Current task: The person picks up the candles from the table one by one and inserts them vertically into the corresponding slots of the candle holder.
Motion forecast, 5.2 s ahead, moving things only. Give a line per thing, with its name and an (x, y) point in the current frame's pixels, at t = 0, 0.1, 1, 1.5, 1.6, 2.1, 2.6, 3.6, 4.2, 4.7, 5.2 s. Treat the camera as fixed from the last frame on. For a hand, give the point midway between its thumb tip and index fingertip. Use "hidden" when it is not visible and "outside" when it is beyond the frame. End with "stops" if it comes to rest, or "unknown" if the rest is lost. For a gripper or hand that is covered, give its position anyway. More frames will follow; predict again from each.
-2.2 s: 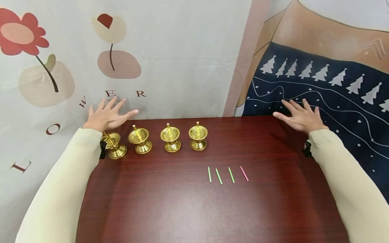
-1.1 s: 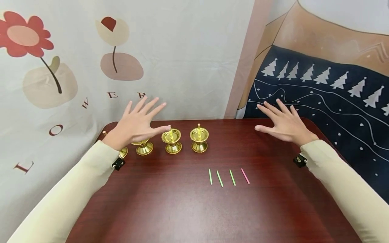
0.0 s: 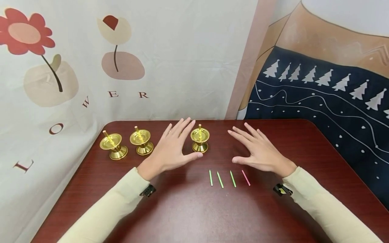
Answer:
green candle: (211, 178) (211, 178) (211, 178) (211, 178) (211, 178) (208, 177) (207, 177) (206, 179) (206, 180) (208, 167) (208, 142)
left hand: (193, 138) (195, 139) (198, 133) (197, 131) (197, 131) (195, 131) stops
right hand: (225, 145) (224, 147) (225, 163) (209, 178) (207, 179) (205, 182) (204, 182) (206, 182) (207, 180) (210, 169) (206, 148)

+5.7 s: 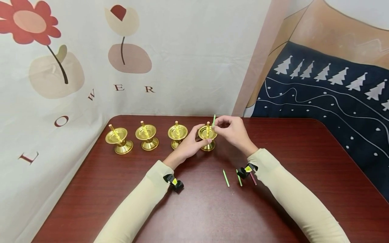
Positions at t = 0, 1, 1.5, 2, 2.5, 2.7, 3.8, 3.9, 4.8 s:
gold candle holder: (208, 136) (208, 137) (208, 137) (209, 137) (213, 138) (218, 139) (243, 141) (246, 141) (270, 143)
green candle: (214, 122) (210, 117) (209, 118) (209, 118) (214, 118) (220, 119) (250, 122) (253, 122) (280, 123)
right hand: (208, 127) (204, 120) (204, 122) (199, 132) (204, 134) (210, 135) (236, 137) (239, 137) (263, 138)

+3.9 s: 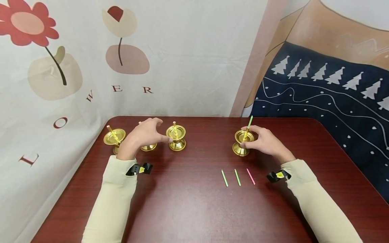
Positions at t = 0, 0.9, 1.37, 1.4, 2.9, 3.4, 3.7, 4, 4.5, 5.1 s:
gold candle holder: (244, 141) (268, 142) (276, 142) stops
gold candle holder: (176, 137) (177, 137) (181, 137) (182, 137) (203, 138) (208, 138) (209, 138) (211, 139) (213, 139) (216, 139)
green candle: (250, 122) (278, 123) (287, 122) stops
green candle: (225, 178) (225, 178) (225, 178) (225, 178) (222, 178) (219, 178) (220, 176) (220, 162) (223, 124) (220, 117)
left hand: (161, 131) (170, 132) (176, 132) (176, 132) (198, 133) (203, 134) (204, 134) (205, 134) (208, 135) (211, 135)
right hand: (237, 137) (261, 137) (270, 135) (271, 135) (221, 182) (221, 180) (222, 179) (221, 165) (218, 131) (214, 122)

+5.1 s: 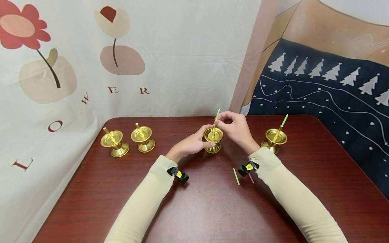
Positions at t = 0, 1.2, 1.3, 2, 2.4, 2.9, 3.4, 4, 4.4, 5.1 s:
gold candle holder: (213, 139) (214, 139) (213, 139) (215, 140) (223, 139) (235, 140) (245, 141) (252, 140) stops
gold candle holder: (143, 138) (143, 138) (143, 138) (143, 138) (143, 138) (143, 138) (146, 138) (159, 138) (170, 138) (185, 138)
green candle: (217, 116) (217, 119) (217, 119) (218, 120) (227, 119) (241, 120) (252, 122) (262, 120) stops
left hand: (209, 135) (210, 136) (210, 136) (198, 135) (163, 131) (134, 128) (138, 130) (152, 130) (164, 130) (182, 131)
right hand: (211, 121) (211, 125) (209, 127) (207, 136) (216, 136) (228, 135) (239, 136) (247, 135) (252, 135) (244, 160)

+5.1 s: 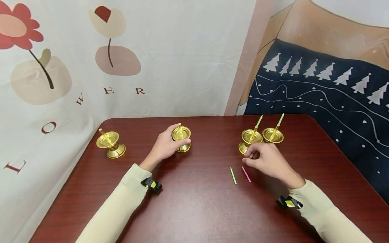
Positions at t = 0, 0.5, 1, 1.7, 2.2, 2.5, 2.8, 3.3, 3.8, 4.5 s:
gold candle holder: (182, 138) (190, 138) (195, 138) (200, 138) (201, 138) (201, 138) (202, 138) (203, 139) (206, 140) (208, 141)
green candle: (233, 175) (233, 175) (231, 175) (225, 174) (223, 175) (222, 173) (221, 160) (219, 134) (215, 119) (211, 118)
left hand: (179, 132) (188, 131) (193, 131) (197, 132) (198, 132) (199, 132) (199, 132) (202, 133) (205, 134) (207, 135)
right hand: (241, 159) (229, 181) (228, 182) (225, 179) (225, 179) (225, 175) (223, 163) (214, 140) (207, 125) (204, 123)

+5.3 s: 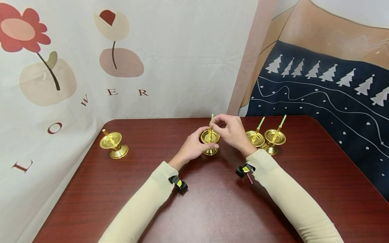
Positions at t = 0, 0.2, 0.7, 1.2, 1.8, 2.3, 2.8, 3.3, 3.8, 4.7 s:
gold candle holder: (210, 141) (210, 141) (210, 141) (210, 142) (216, 142) (227, 142) (234, 141) stops
gold candle holder: (114, 144) (114, 144) (114, 144) (114, 144) (114, 144) (114, 144) (114, 145) (124, 144) (139, 144) (167, 141)
green candle: (212, 120) (212, 120) (211, 121) (211, 122) (219, 122) (231, 123) (239, 122) stops
left hand: (209, 136) (209, 136) (209, 136) (200, 140) (161, 136) (102, 125) (106, 134) (118, 137) (136, 138) (164, 136)
right hand: (207, 125) (206, 125) (206, 126) (200, 137) (207, 139) (219, 139) (228, 134) (233, 133) (241, 138) (242, 175)

